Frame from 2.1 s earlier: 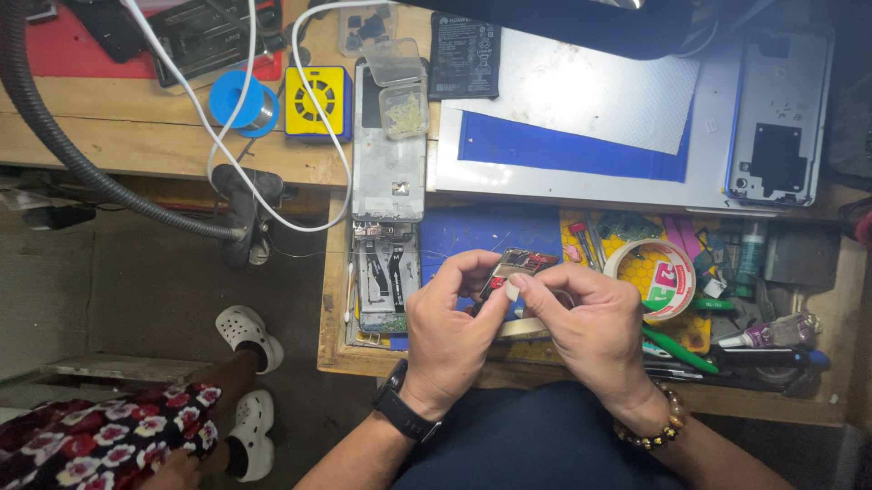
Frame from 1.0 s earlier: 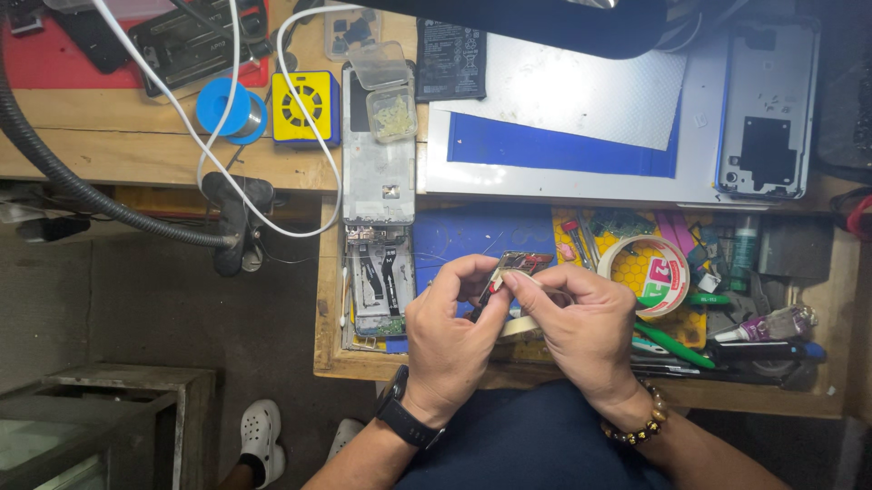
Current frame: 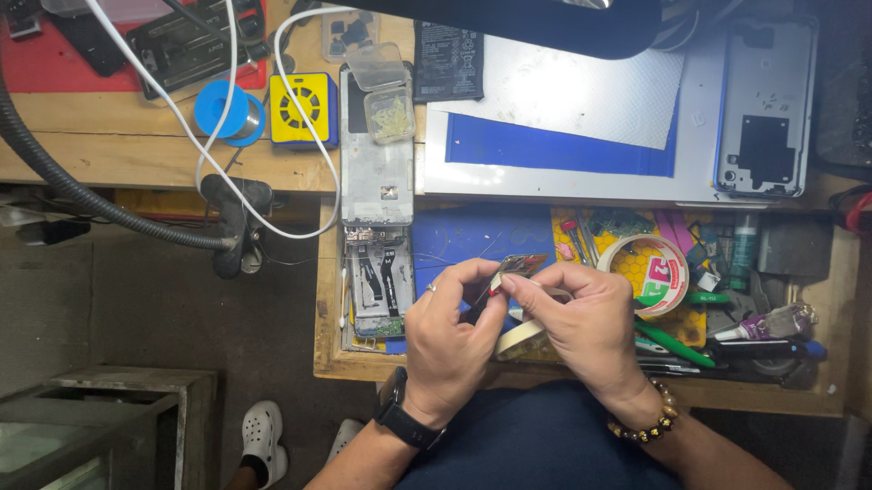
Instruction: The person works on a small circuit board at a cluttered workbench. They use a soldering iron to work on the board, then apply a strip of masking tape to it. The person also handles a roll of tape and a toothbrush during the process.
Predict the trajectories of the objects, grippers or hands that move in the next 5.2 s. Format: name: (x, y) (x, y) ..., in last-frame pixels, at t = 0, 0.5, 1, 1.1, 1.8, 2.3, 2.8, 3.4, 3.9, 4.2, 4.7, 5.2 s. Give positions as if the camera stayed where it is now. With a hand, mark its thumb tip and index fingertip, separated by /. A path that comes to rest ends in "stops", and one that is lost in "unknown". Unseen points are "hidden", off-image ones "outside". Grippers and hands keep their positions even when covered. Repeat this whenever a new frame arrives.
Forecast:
small red and black circuit board: (510, 274) (511, 273) (511, 277) (513, 275) (517, 272) (512, 273) (509, 269) (501, 269) (502, 272) (505, 277) (490, 282) (509, 294)
thin roll of masking tape: (522, 333) (526, 340) (528, 332) (528, 331) (525, 333) (528, 336) (533, 331) (533, 319) (537, 319) (542, 311) (542, 319) (544, 324)
left hand: (501, 288)/(490, 266) (504, 287)/(495, 266) (505, 287)/(494, 268) (505, 289)/(488, 265) (506, 289)/(501, 279) (504, 288)/(491, 271) (500, 286)/(491, 272) (492, 287)/(484, 267) (494, 292)/(484, 273) (492, 298)/(482, 277) (476, 294)/(463, 268) (492, 303)/(480, 276)
right hand: (513, 283)/(516, 292) (515, 285)/(519, 298) (514, 285)/(519, 299) (513, 285)/(517, 297) (516, 281)/(521, 294) (515, 283)/(519, 292) (522, 282)/(528, 288) (530, 281)/(531, 285) (530, 283)/(535, 295) (529, 289)/(529, 277) (543, 296)/(534, 288) (556, 307)/(535, 295)

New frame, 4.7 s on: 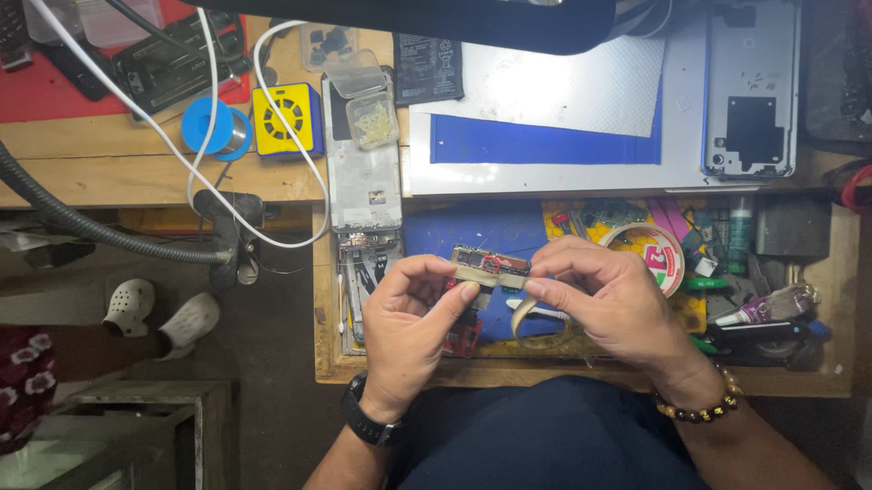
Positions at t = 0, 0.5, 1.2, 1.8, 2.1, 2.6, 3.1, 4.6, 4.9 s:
small red and black circuit board: (482, 279) (502, 290) (524, 289) (521, 284) (518, 282) (515, 279) (513, 279) (485, 295) (490, 303)
thin roll of masking tape: (537, 313) (539, 317) (542, 324) (542, 320) (541, 319) (538, 317) (540, 317) (567, 331) (571, 345)
left hand: (469, 292)/(454, 267) (484, 300)/(471, 274) (512, 310)/(505, 289) (510, 302)/(496, 275) (509, 300)/(492, 270) (509, 297)/(494, 265) (506, 292)/(503, 273) (473, 282)/(482, 269) (475, 290)/(484, 273)
right hand: (535, 290)/(527, 282) (550, 300)/(528, 289) (527, 311)/(524, 303) (531, 300)/(521, 289) (528, 296)/(519, 284) (528, 291)/(520, 282) (526, 290)/(518, 284) (550, 299)/(534, 300) (542, 318)/(529, 312)

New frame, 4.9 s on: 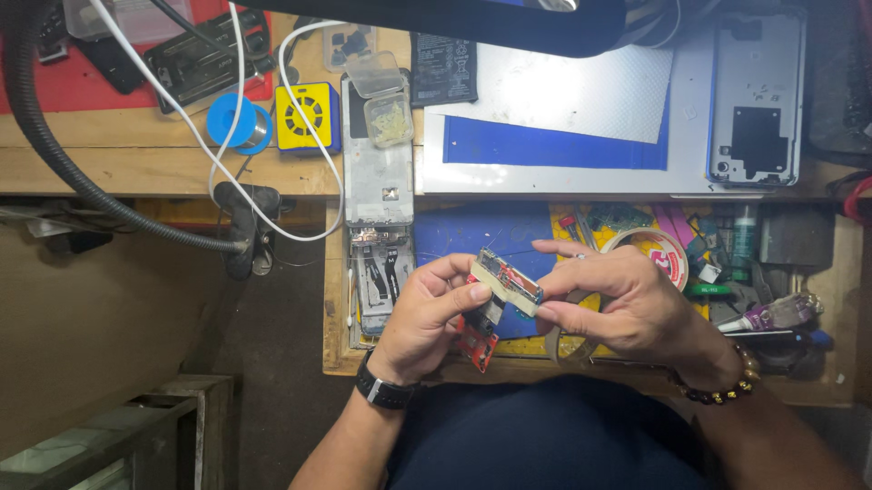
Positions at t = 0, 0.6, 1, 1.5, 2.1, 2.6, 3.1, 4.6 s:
small red and black circuit board: (495, 298) (490, 304) (467, 326) (454, 352) (468, 343) (483, 325) (496, 352) (553, 349)
thin roll of masking tape: (572, 340) (578, 337) (583, 391) (582, 427) (570, 385) (572, 300) (560, 267) (555, 254)
left hand: (480, 286)/(489, 270) (473, 292)/(479, 271) (459, 313)/(461, 301) (451, 317)/(452, 316) (458, 321)/(467, 306) (471, 318)/(477, 299) (483, 338)/(486, 318) (538, 349)/(545, 324)
right hand: (545, 314)/(532, 308) (536, 360)/(518, 319) (571, 420)/(535, 362) outside/(553, 392) (564, 446)/(596, 382) (607, 352)/(616, 347) (569, 317)/(580, 309) (555, 303)/(557, 281)

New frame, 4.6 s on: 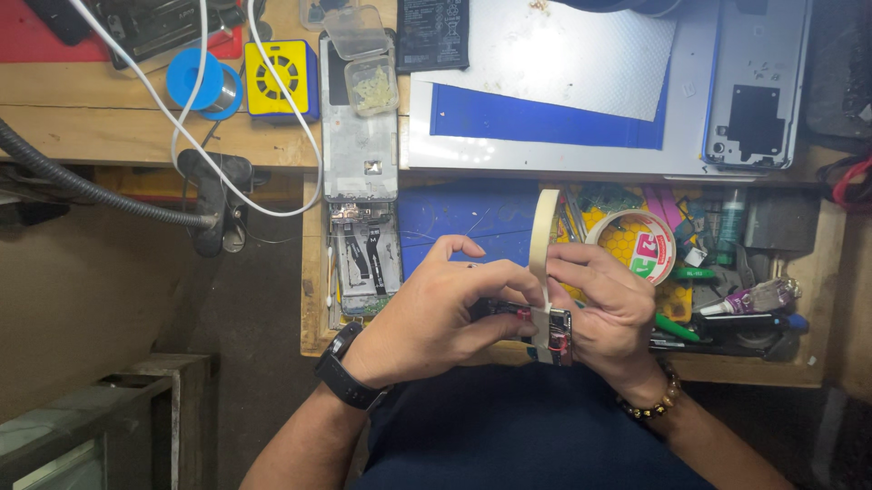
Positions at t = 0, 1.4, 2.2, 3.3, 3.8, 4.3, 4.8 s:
small red and black circuit board: (540, 331) (540, 323) (539, 333) (543, 349) (549, 348) (538, 340) (532, 327)
thin roll of masking tape: (544, 234) (547, 240) (536, 240) (518, 239) (513, 246) (519, 244) (518, 251)
left hand: (524, 331)/(533, 305) (528, 319)/(531, 300) (528, 315)/(525, 302) (526, 328)/(537, 321) (529, 327)/(544, 315) (520, 332)/(527, 327) (518, 319)/(514, 304)
right hand: (542, 284)/(545, 262) (546, 286)/(544, 278) (543, 284)/(546, 264) (538, 283)/(542, 262) (538, 305)/(534, 280) (531, 302)/(538, 285) (534, 292)/(519, 286)

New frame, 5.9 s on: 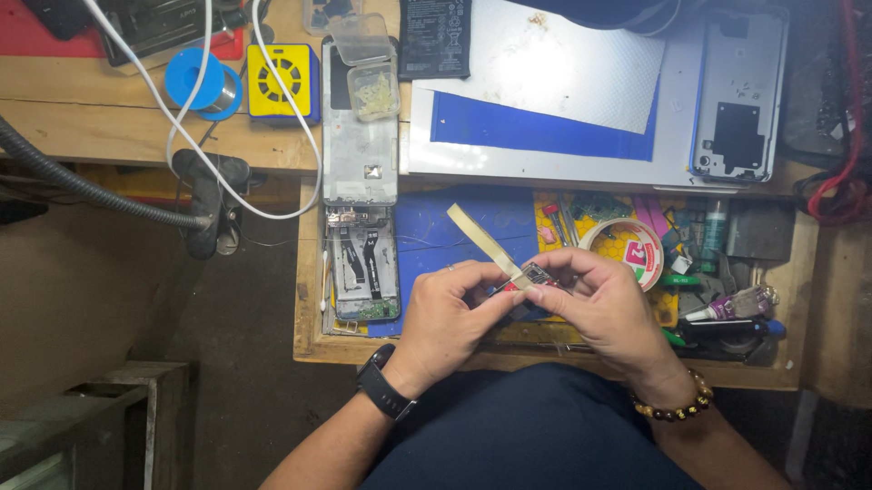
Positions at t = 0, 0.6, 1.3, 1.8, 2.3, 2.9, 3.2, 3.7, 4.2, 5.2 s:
small red and black circuit board: (525, 286) (547, 301) (560, 287) (564, 318) (569, 309) (559, 314) (558, 310) (538, 288) (520, 281) (504, 303)
thin roll of masking tape: (480, 237) (496, 248) (498, 247) (512, 259) (499, 272) (477, 257) (478, 254) (459, 242) (453, 238) (454, 235)
left hand: (519, 294)/(514, 280) (539, 309)/(527, 298) (542, 304)/(533, 295) (513, 283)/(495, 251) (515, 291)/(512, 280) (498, 286)/(491, 285) (505, 290)/(507, 278) (492, 291)/(501, 267) (484, 264)/(486, 250) (483, 259)/(485, 240)
right hand: (536, 288)/(527, 265) (541, 287)/(540, 287) (553, 291)/(543, 278) (564, 298)/(554, 287) (557, 298)/(554, 289) (551, 299)/(551, 291) (551, 295)/(551, 287) (529, 272)/(527, 258) (518, 266)/(527, 240) (497, 244)/(495, 241)

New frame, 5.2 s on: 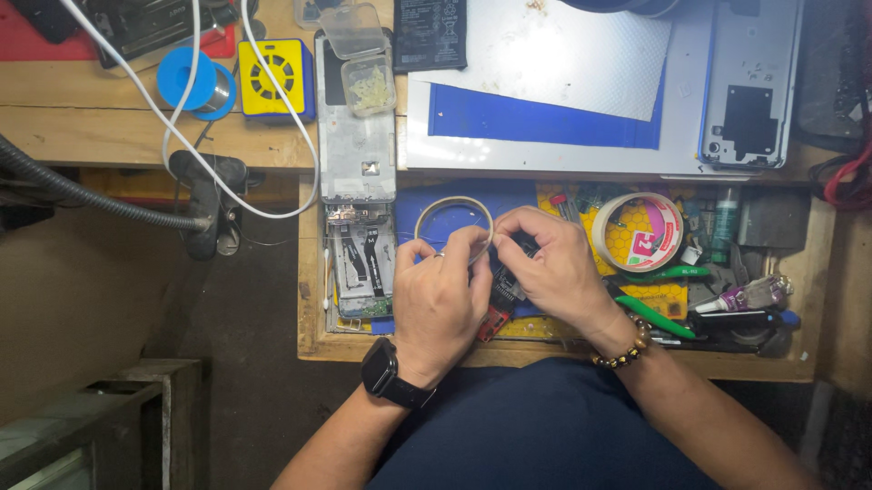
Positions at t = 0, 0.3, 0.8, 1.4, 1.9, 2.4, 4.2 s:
small red and black circuit board: (504, 290) (504, 290) (504, 290) (504, 290) (490, 309) (492, 298) (547, 291)
thin roll of masking tape: (454, 230) (454, 231) (455, 234) (452, 236) (436, 225) (432, 228) hidden
left hand: (485, 255)/(485, 235) (488, 250)/(491, 238) (490, 225)/(483, 233) (481, 227)/(482, 227) (476, 218)/(470, 221) (469, 227)/(465, 219) (518, 298)/(515, 263)
right hand: (499, 238)/(497, 235) (494, 243)/(495, 239) (492, 260)/(494, 250) (486, 267)/(482, 250) (484, 266)/(482, 242) (481, 262)/(485, 235) outside

